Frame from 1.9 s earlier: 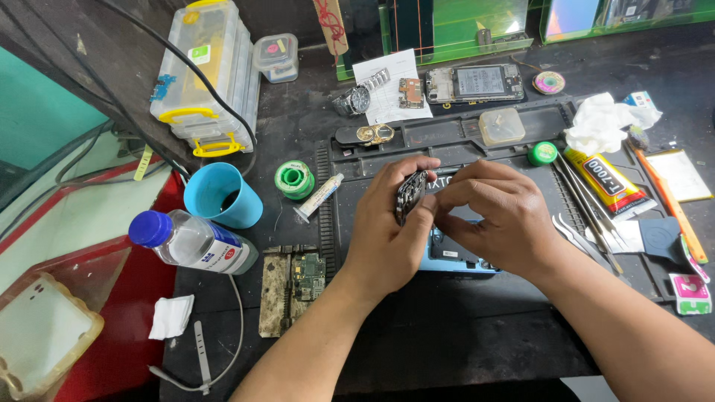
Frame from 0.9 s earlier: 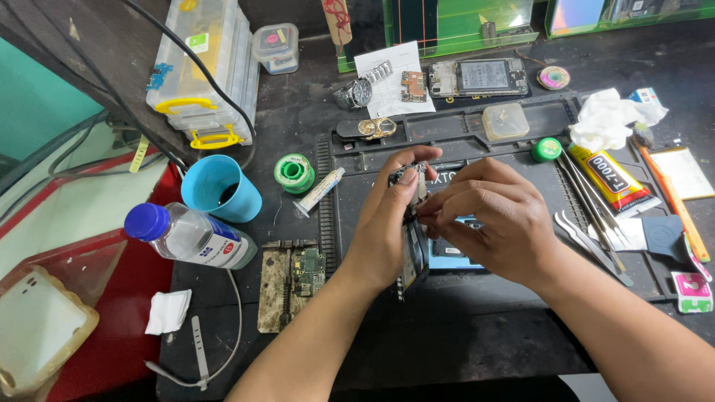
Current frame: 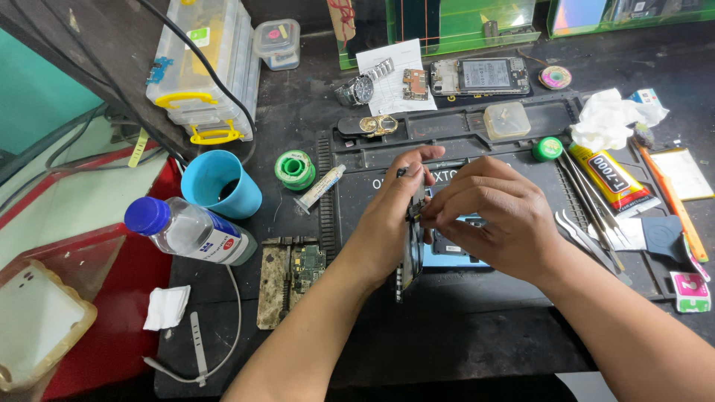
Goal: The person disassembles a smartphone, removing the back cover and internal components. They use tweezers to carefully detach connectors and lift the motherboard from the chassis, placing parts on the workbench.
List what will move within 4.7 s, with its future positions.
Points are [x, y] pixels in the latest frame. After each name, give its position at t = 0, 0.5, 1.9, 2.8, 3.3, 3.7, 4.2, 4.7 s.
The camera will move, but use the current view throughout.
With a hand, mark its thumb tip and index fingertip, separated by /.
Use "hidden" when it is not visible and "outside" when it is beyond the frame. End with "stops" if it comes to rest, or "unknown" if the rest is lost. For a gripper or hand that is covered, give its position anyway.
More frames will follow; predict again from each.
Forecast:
smartphone chassis with battery: [410, 239] [413, 245] [402, 215] [394, 205] [391, 203] [401, 207] [391, 203] [391, 205]
phone motherboard with silver shields: hidden hidden [388, 166] [370, 162] [367, 159] [395, 169] [375, 161] [377, 162]
left hand: [413, 169]/[437, 156] [420, 173]/[439, 158] [360, 147]/[400, 131] [336, 151]/[375, 130] [331, 147]/[370, 127] [368, 166]/[405, 140] [341, 146]/[382, 126] [344, 144]/[384, 127]
right hand: [428, 215]/[436, 224] [437, 217]/[439, 226] [453, 185]/[457, 171] [420, 215]/[435, 207] [420, 219]/[438, 210] [407, 245]/[406, 196] [420, 236]/[416, 228] [425, 237]/[418, 235]

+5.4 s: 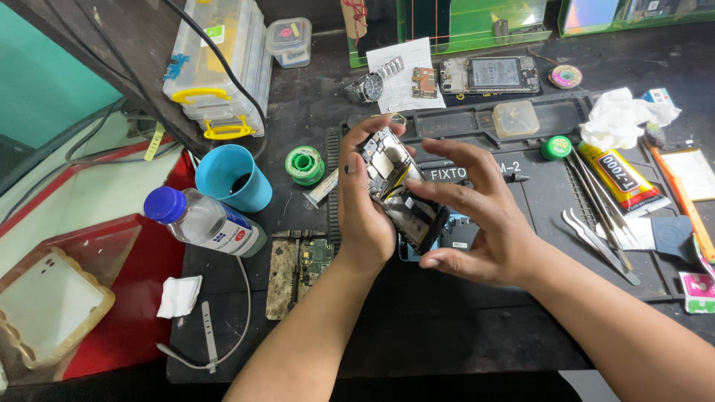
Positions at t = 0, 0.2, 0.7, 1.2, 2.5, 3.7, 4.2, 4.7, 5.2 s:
smartphone chassis with battery: [403, 193] [407, 198] [425, 220] [421, 223] [430, 212] [403, 210] [418, 227] [404, 222] [398, 223]
phone motherboard with silver shields: [383, 155] [387, 158] [424, 180] [426, 186] [440, 187] [440, 206] [429, 185] [414, 170] [409, 170]
curved metal tweezers: [595, 240] [595, 240] [595, 240] [595, 240] [595, 240] [595, 240] [595, 240] [603, 245] [560, 198]
left hand: [351, 158]/[387, 127] [351, 152]/[391, 128] [399, 160]/[424, 130] [408, 160]/[438, 126] [425, 166]/[444, 123] [372, 132]/[413, 116] [448, 177]/[461, 162] [425, 156]/[431, 152] [419, 154]/[428, 148]
right hand: [427, 264]/[411, 186] [417, 278]/[402, 208] [445, 195]/[450, 143] [439, 205]/[450, 159] [439, 206]/[468, 175] [467, 214]/[468, 210] [460, 175]/[461, 164] [589, 223]/[605, 220] [552, 207]/[557, 205]

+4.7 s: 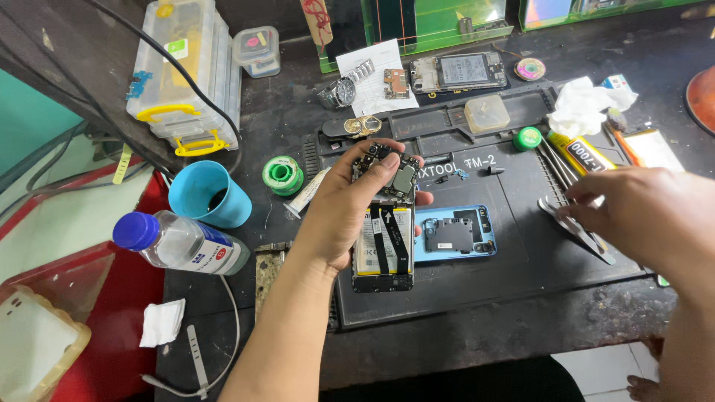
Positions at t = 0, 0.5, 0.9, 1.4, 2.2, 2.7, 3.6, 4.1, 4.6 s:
smartphone chassis with battery: [383, 226] [376, 228] [376, 231] [390, 239] [381, 223] [402, 219] stops
phone motherboard with silver shields: [388, 173] [383, 173] [385, 175] [405, 192] [374, 174] [384, 173] stops
curved metal tweezers: [575, 229] [530, 189] [450, 158] [466, 160] [449, 173] [455, 178] [460, 182] stops
left hand: [398, 158]/[403, 153] [391, 157]/[400, 150] [364, 145]/[404, 145] [387, 163]/[417, 150] [374, 170]/[377, 151] [388, 174]/[390, 154] stops
right hand: [561, 209]/[576, 204] [525, 197]/[529, 195] [415, 183]/[417, 166] [423, 186]/[423, 182] [443, 182]/[434, 176] [440, 188]/[441, 179] stops

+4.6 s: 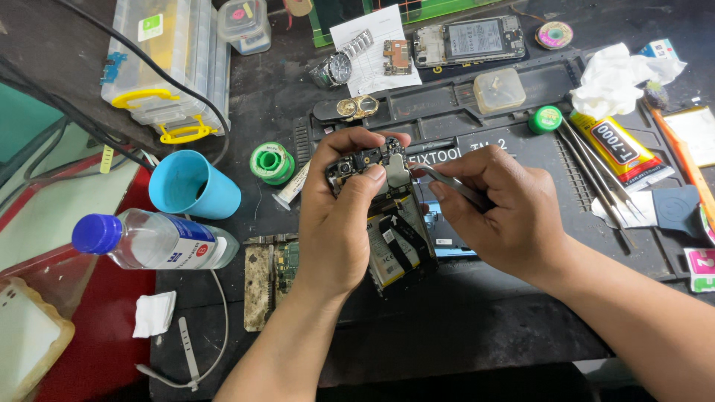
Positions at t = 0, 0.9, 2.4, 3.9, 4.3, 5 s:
phone motherboard with silver shields: [372, 169] [377, 168] [381, 172] [378, 168] [395, 181] [425, 199]
curved metal tweezers: [455, 184] [454, 179] [465, 182] hidden [463, 181] [489, 187]
left hand: [377, 174]/[382, 148] [383, 173]/[380, 148] [389, 170]/[385, 150] [379, 169]/[376, 144] [401, 178]/[395, 136] [338, 136]/[394, 132]
right hand: [440, 187]/[445, 173] [435, 177]/[450, 173] [430, 180]/[429, 175] [446, 204]/[442, 193] [424, 202]/[419, 148] [448, 191]/[455, 188]

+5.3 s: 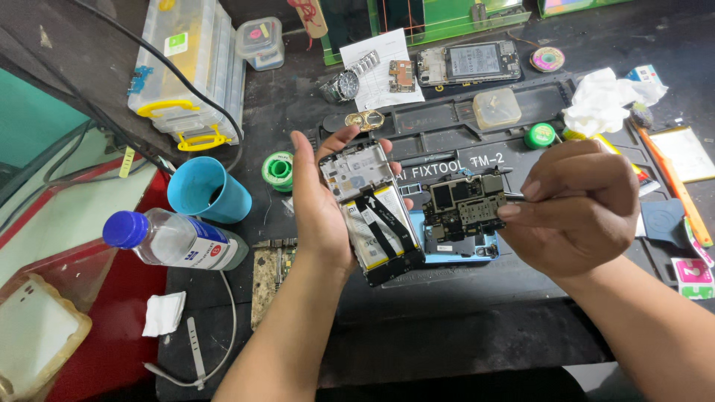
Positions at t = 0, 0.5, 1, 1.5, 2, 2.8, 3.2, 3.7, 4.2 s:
smartphone chassis with battery: [372, 212] [356, 204] [326, 193] [324, 191] [325, 192] [316, 188] [309, 185] stops
phone motherboard with silver shields: [465, 205] [465, 197] [455, 193] [423, 190] [419, 184] [440, 209] [420, 194] [460, 228] [461, 233]
blue phone back cover: [447, 242] [447, 242] [447, 242] [447, 242] [447, 242] [447, 242] [447, 242] [447, 242] [421, 240]
curved metal tweezers: [516, 198] [501, 197] [489, 196] hidden hidden hidden hidden [487, 194] [487, 194]
left hand: [295, 139]/[356, 132] [274, 133]/[336, 125] [237, 133]/[299, 118] [236, 130]/[299, 116] [238, 130]/[301, 116] [227, 129]/[291, 114] [213, 128]/[278, 111] [208, 130]/[273, 112] [206, 130]/[272, 113]
right hand: [500, 209]/[513, 215] [493, 198]/[510, 209] [451, 200]/[468, 188] [462, 167]/[442, 170] [447, 178]/[442, 156] [461, 193]/[451, 193] [440, 187]/[435, 183] [483, 223]/[475, 228] [462, 271]/[441, 208]

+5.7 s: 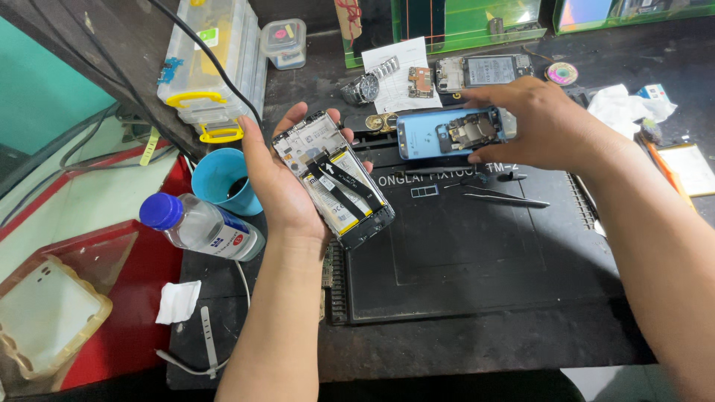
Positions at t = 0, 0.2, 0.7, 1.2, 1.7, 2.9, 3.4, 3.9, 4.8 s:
smartphone chassis with battery: [333, 179] [332, 179] [331, 178] [333, 179] [335, 176] [421, 218] [382, 193] [413, 206] [417, 211]
phone motherboard with silver shields: [470, 131] [471, 132] [458, 151] stops
blue phone back cover: [456, 133] [454, 134] [441, 153] stops
black precision screwdriver: [433, 166] [433, 166] [433, 166] [432, 179] [435, 240] [464, 237] [483, 228] [462, 196] [471, 194]
left hand: [243, 122]/[304, 107] [242, 121]/[303, 108] [241, 121]/[301, 106] [243, 121]/[305, 106] [255, 132]/[301, 110] [353, 141]/[450, 147] [333, 146]/[395, 120] [375, 165]/[418, 124] [396, 167]/[434, 142]
right hand: [478, 161]/[464, 93] [478, 161]/[465, 94] [477, 162]/[457, 124] [451, 181]/[449, 172] [446, 247]/[450, 236] [510, 128]/[498, 162] [500, 230]/[488, 227] [471, 202]/[468, 188] [468, 202]/[474, 191]

